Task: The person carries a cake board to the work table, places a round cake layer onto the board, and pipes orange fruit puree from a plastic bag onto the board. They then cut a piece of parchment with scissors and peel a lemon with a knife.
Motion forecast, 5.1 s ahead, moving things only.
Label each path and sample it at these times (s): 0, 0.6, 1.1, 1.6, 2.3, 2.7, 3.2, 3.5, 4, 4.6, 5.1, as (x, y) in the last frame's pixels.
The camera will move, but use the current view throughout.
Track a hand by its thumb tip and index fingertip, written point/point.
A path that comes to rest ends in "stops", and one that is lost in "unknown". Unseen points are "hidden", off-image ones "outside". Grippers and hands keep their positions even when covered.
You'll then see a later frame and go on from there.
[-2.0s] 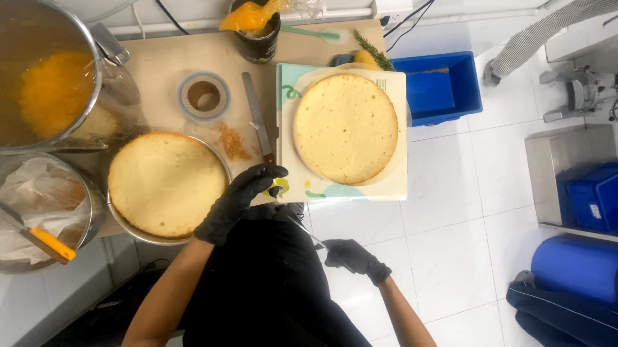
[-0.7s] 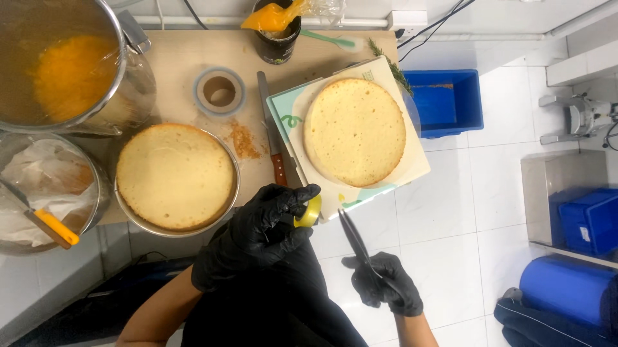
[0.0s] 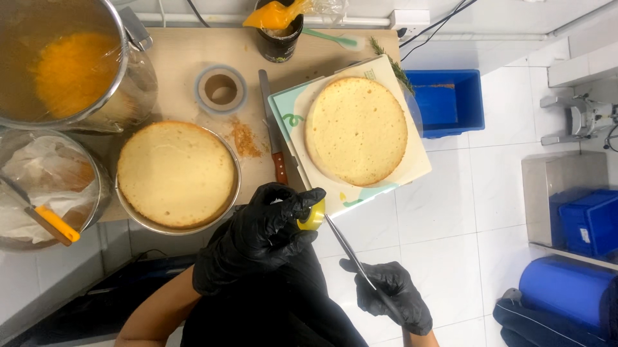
small yellow tape roll: (311, 214) (310, 213) (301, 210) (299, 208) (312, 219) (312, 213) (305, 212) stops
black-handled scissors: (365, 274) (365, 274) (362, 271) (358, 256) (402, 239) (369, 211) (334, 198) (323, 199) (353, 203) (321, 201) (343, 200)
left hand: (312, 241)/(318, 195) (313, 241)/(317, 194) (305, 235)/(315, 200) (308, 232)/(315, 197) (319, 242)/(326, 201) (321, 231)/(333, 204) (312, 229)/(320, 198) (308, 230)/(313, 192) (317, 228)/(319, 186) (312, 229)/(315, 190) (314, 218)/(320, 192)
right hand: (369, 298)/(350, 264) (368, 303)/(351, 263) (366, 301)/(348, 260) (350, 269)/(356, 240) (357, 260)/(369, 228) (329, 230)/(348, 207) (321, 221)/(332, 201) (307, 222)/(320, 199) (325, 219)/(341, 196) (321, 214)/(328, 199) (314, 218)/(331, 201)

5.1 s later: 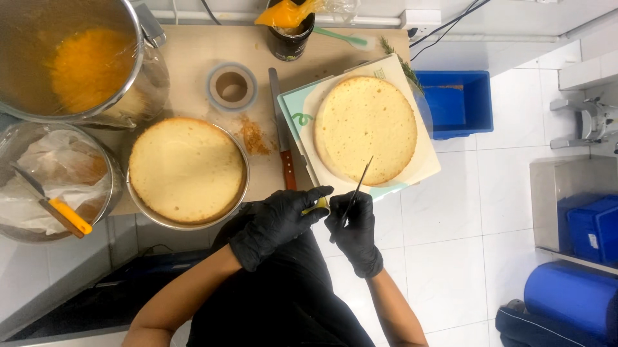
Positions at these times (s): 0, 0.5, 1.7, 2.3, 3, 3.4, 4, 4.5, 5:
small yellow tape roll: (315, 205) (308, 203) (295, 196) (295, 187) hidden hidden hidden hidden hidden
black-handled scissors: (353, 198) (358, 188) (359, 237) (341, 236) (321, 189) (318, 189) (318, 195) (327, 189) (346, 191)
left hand: (325, 215)/(331, 189) (323, 210)/(318, 203) (313, 187)/(316, 187) (317, 170)/(314, 172) (326, 177)/(319, 171) (323, 173)/(315, 168) (318, 179)/(310, 166) (317, 174)/(314, 161) (324, 167)/(316, 164)
right hand: (324, 215)/(342, 198) (332, 207)/(346, 197) (340, 233)/(353, 230) (331, 235)/(344, 228) (320, 203)/(333, 175) (316, 203)/(326, 179) (321, 204)/(327, 180) (318, 206)/(331, 190) (349, 207)/(339, 189)

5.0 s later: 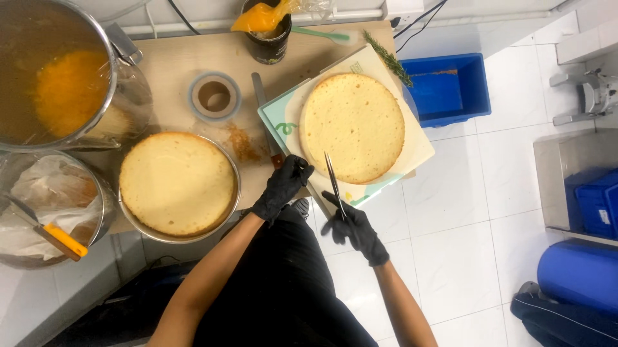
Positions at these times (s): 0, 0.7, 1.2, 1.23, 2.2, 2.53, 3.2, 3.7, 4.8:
small yellow tape roll: hidden hidden hidden hidden (305, 206) (282, 172) (289, 193) (303, 186) (291, 186)
black-handled scissors: (337, 193) (346, 205) (348, 204) (347, 206) (341, 246) (335, 231) (343, 240) (363, 168) (362, 175)
cream and green square cake box: (347, 129) (349, 129) (349, 127) (349, 128) (344, 129) (342, 135) (335, 136) stops
round sponge cake layer with clear collar: (352, 128) (354, 126) (354, 125) (354, 126) (348, 127) (346, 129) (343, 135) stops
left hand: (313, 170)/(305, 168) (320, 173)/(313, 168) (311, 174)/(305, 172) (308, 173)/(302, 172) (325, 189)/(312, 193) (290, 148)/(287, 142) (310, 182)/(301, 182) (295, 200)/(299, 182) (290, 205)/(292, 189)
right hand: (340, 209)/(330, 191) (357, 206)/(341, 217) (355, 204)/(340, 212) (356, 205)/(340, 212) (349, 246)/(338, 248) (346, 244)/(328, 226) (351, 261)/(341, 236) (326, 197)/(337, 176) (303, 204)/(321, 179)

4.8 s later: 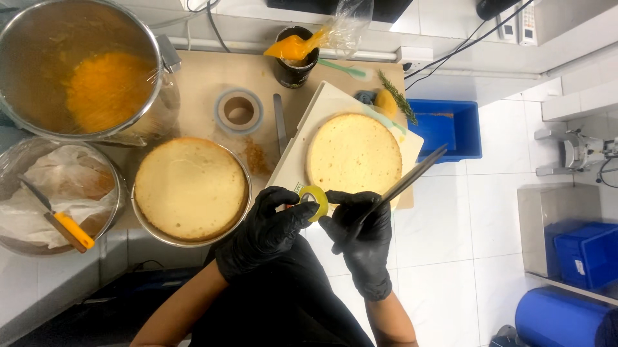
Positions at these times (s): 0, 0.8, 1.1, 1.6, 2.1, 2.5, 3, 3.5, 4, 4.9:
small yellow tape roll: (313, 203) (283, 214) (279, 217) (281, 208) (283, 205) (284, 207) (286, 210) (287, 217) (289, 217) (282, 222)
black-handled scissors: (380, 201) (342, 210) (318, 256) (322, 276) stops
left hand: (306, 221)/(314, 207) (286, 236)/(282, 203) (282, 234)/(281, 208) (284, 232)/(272, 196) (285, 230)/(272, 193) (288, 231)/(276, 193) (290, 232)/(279, 207) (289, 240)/(277, 202) (290, 242)/(279, 198) (288, 247)/(278, 212)
right hand: (323, 222)/(342, 201) (309, 239)/(322, 207) (321, 298)/(298, 260) (321, 319)/(303, 256) (322, 314)/(305, 254) (321, 315)/(303, 253) (317, 315)/(305, 254) (322, 319)/(305, 256) (318, 320)/(303, 254) (323, 326)/(308, 257)

